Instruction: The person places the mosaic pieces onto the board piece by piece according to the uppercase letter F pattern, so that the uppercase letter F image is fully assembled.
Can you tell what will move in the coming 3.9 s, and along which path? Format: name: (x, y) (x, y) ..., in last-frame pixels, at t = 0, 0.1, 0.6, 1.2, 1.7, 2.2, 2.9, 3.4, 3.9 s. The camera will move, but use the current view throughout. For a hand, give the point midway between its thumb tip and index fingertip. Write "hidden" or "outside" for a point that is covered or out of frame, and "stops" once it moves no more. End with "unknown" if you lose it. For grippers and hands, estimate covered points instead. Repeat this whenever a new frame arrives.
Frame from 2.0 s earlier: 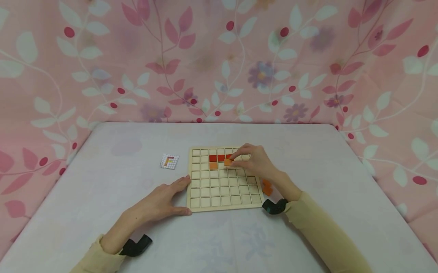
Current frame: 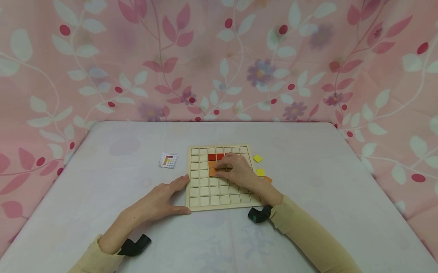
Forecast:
right hand: (213, 173) (213, 173) (214, 173) (214, 173) (230, 166) (265, 168) (269, 179) stops

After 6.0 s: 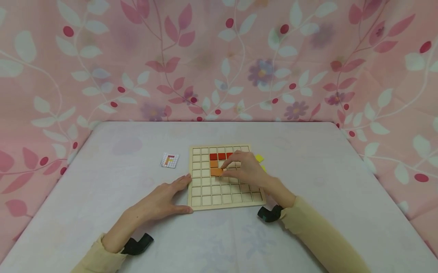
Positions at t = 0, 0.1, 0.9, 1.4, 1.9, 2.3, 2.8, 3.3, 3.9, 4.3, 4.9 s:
orange square tile: (219, 172) (217, 175) (215, 180) stops
right hand: (221, 174) (219, 176) (216, 181) (215, 182) (215, 182) (215, 182) (220, 179) (258, 175) (270, 185) stops

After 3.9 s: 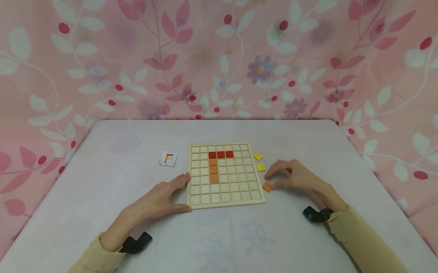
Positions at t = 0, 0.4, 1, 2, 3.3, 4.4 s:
orange square tile: (268, 187) (268, 186) (267, 185) (243, 176) (216, 185) (215, 187)
right hand: (268, 183) (269, 186) (269, 186) (245, 176) (217, 187) (216, 189)

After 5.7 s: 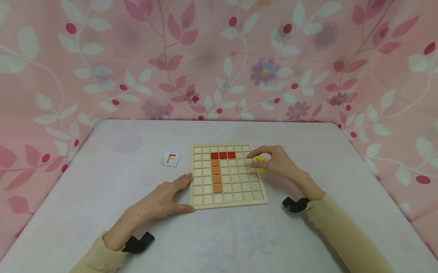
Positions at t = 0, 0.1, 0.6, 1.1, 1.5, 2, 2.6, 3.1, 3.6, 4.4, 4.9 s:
yellow square tile: (261, 159) (261, 159) (260, 158) (260, 160) (260, 161) (261, 159) (254, 157) (238, 161) (226, 168) stops
right hand: (248, 162) (254, 159) (262, 157) (262, 160) (262, 161) (263, 160) (257, 158) (240, 162) (227, 169) stops

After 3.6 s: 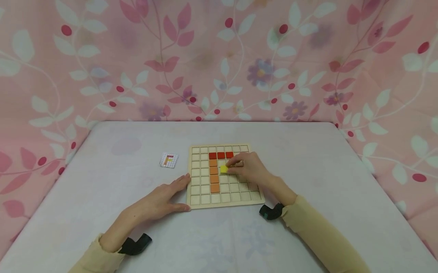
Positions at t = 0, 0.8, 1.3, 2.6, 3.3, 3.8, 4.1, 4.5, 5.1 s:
yellow square tile: (261, 169) (261, 169) (261, 169) (261, 169) (260, 168) (260, 168) (260, 165) (247, 168) (229, 170)
right hand: (225, 170) (224, 171) (224, 171) (262, 167) (262, 170) (263, 170) (263, 167) (249, 168) (232, 170)

